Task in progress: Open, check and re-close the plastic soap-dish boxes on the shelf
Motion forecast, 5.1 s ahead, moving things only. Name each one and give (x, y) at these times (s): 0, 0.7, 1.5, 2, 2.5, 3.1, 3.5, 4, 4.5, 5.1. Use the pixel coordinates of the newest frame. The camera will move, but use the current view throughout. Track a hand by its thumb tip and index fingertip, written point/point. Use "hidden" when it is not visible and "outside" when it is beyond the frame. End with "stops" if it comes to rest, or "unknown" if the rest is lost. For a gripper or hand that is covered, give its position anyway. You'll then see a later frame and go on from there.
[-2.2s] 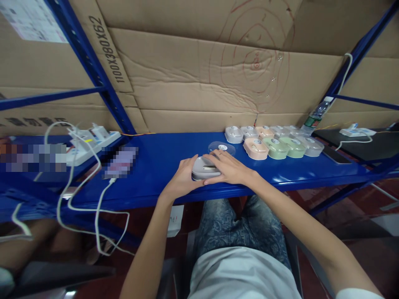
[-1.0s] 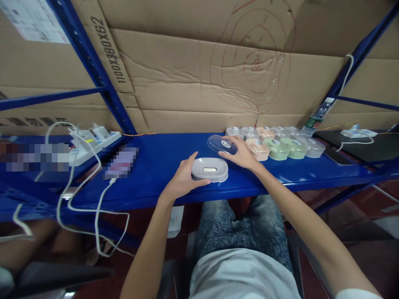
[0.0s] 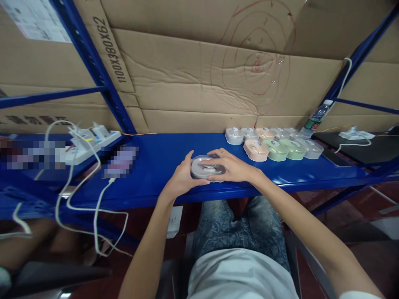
grey soap dish: (208, 169) (209, 169) (234, 149) (236, 149) (236, 148) (213, 154) (213, 153) (182, 149) (183, 142) (184, 135)
clear oval lid with sticker: (208, 165) (209, 166) (234, 146) (236, 146) (236, 145) (213, 150) (213, 150) (182, 146) (183, 139) (184, 132)
peach soap dish: (256, 149) (256, 149) (256, 149) (256, 149) (256, 149) (256, 149) (256, 152) (204, 151) (201, 136) (203, 136)
green soap dish: (276, 149) (276, 149) (276, 149) (276, 149) (276, 149) (276, 149) (276, 150) (226, 149) (218, 135) (220, 136)
left hand: (210, 181)/(194, 150) (210, 181)/(199, 155) (209, 179)/(204, 159) (209, 178)/(204, 160) (209, 177)/(204, 160) (207, 167)/(198, 148) (213, 174)/(212, 156) (193, 163)/(187, 149) unknown
right hand: (209, 180)/(200, 163) (211, 180)/(203, 164) (225, 157)/(232, 144) (228, 153)/(239, 141) (230, 152)/(238, 140) (231, 141)/(240, 128) (254, 160)/(258, 145) (200, 163)/(206, 145) (210, 150)/(211, 133) (287, 154)/(295, 143)

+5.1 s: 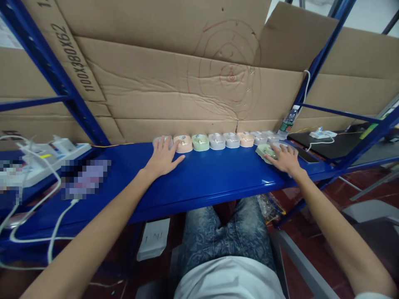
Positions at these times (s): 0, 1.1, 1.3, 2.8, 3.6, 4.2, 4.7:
green soap dish: (266, 153) (141, 157) (146, 148) hidden (141, 146) stops
grey soap dish: (286, 149) (199, 170) (190, 172) (135, 140) (126, 145) (121, 148) (118, 148)
left hand: (185, 156)/(182, 141) (142, 164)/(141, 155) (146, 155)/(146, 147) (150, 150)/(130, 134) unknown
right hand: (266, 155)/(272, 145) (202, 187)/(194, 171) (195, 191)/(187, 172) (199, 185)/(196, 161) (197, 187)/(189, 171) (216, 174)/(210, 159) (268, 144)/(274, 131)

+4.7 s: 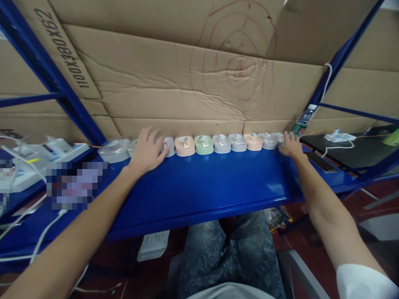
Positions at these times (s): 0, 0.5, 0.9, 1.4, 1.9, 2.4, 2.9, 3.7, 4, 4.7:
grey slotted soap dish tray: (282, 140) (284, 146) (273, 157) (209, 170) (207, 157) (201, 158) (199, 163) (202, 167) (202, 170) (205, 173)
clear oval lid with sticker: (282, 137) (283, 143) (273, 155) (209, 166) (206, 155) (201, 156) (200, 162) (232, 160) (237, 157) (239, 155)
left hand: (168, 147)/(165, 137) (189, 160)/(193, 155) (192, 162)/(195, 159) (212, 189)/(212, 158) (203, 184)/(203, 153) (203, 185)/(204, 152) (204, 190)/(202, 154) (203, 185)/(201, 155) (203, 186)/(198, 156) (205, 188)/(203, 157)
right hand: (278, 147)/(284, 134) (279, 151)/(289, 145) (268, 162)/(280, 154) (212, 188)/(203, 164) (209, 186)/(200, 162) (207, 185)/(200, 161) (209, 184)/(199, 162) (234, 166)/(234, 154) (239, 163)/(238, 154) (211, 188)/(204, 163)

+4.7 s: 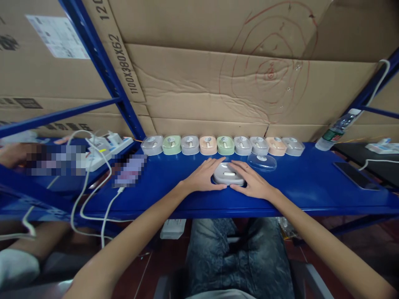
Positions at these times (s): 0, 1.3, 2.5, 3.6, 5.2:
grey slotted soap dish tray: (229, 174) (263, 175) stops
grey soap dish: (293, 146) (293, 146) (298, 150) (215, 194) (217, 186)
clear oval lid with sticker: (293, 143) (293, 143) (298, 147) (215, 190) (301, 172)
left hand: (226, 187)/(226, 158) (224, 182)/(223, 159) (224, 183)/(224, 160) (215, 207)/(210, 169) (215, 198)/(211, 166)
right hand: (231, 187)/(227, 164) (270, 187)/(262, 168) (292, 154)/(307, 147) (221, 210)/(213, 183) (299, 178)/(303, 164)

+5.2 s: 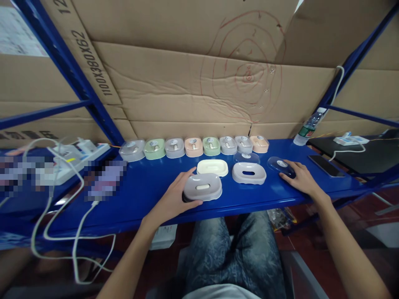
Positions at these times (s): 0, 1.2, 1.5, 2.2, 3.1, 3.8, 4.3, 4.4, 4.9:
grey slotted soap dish tray: (249, 173) (247, 174) (249, 172) (222, 165) (219, 167) (218, 168) (217, 166) stops
cream soap dish base: (213, 168) (215, 168) (214, 170) (211, 172) (216, 177) stops
grey soap dish: (203, 188) (159, 178) stops
left hand: (201, 200)/(196, 168) (213, 181)/(217, 157) (212, 182)/(211, 159) (220, 180)/(219, 156) (213, 166)/(218, 160) (210, 171)/(215, 162) (212, 168)/(214, 160) (212, 165)/(214, 159) (209, 157)/(211, 154)
right hand: (280, 172)/(283, 159) (251, 187)/(251, 172) (250, 185)/(253, 164) (224, 179)/(224, 159) (222, 182)/(220, 161) (226, 170)/(228, 152) (231, 163)/(231, 154) (237, 161)/(239, 148) (242, 174)/(244, 158)

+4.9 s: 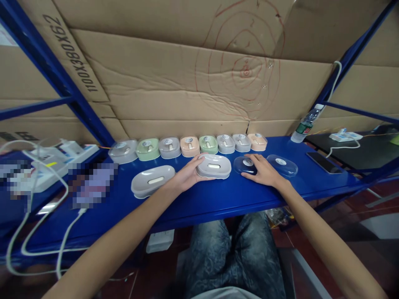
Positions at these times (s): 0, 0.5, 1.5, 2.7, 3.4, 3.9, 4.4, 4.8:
grey slotted soap dish tray: (214, 166) (214, 170) (218, 170) (214, 172) (226, 166) (290, 146) (289, 149) (290, 149)
clear oval lid with sticker: (247, 164) (215, 166) (218, 167) (214, 168) (227, 163) (290, 143) (289, 147) (290, 147)
left hand: (207, 158)/(209, 154) (205, 154)/(214, 157) (214, 167)/(213, 157) (210, 160)/(212, 157) (206, 153)/(219, 160) (209, 154)/(221, 163) (216, 160)/(221, 165) (171, 188)/(169, 162)
right hand: (242, 174)/(243, 157) (211, 176)/(211, 154) (222, 165)/(221, 159) (216, 189)/(215, 157) (227, 179)/(228, 154) (285, 148)/(297, 139) (286, 148)/(305, 135) (274, 170)/(279, 153)

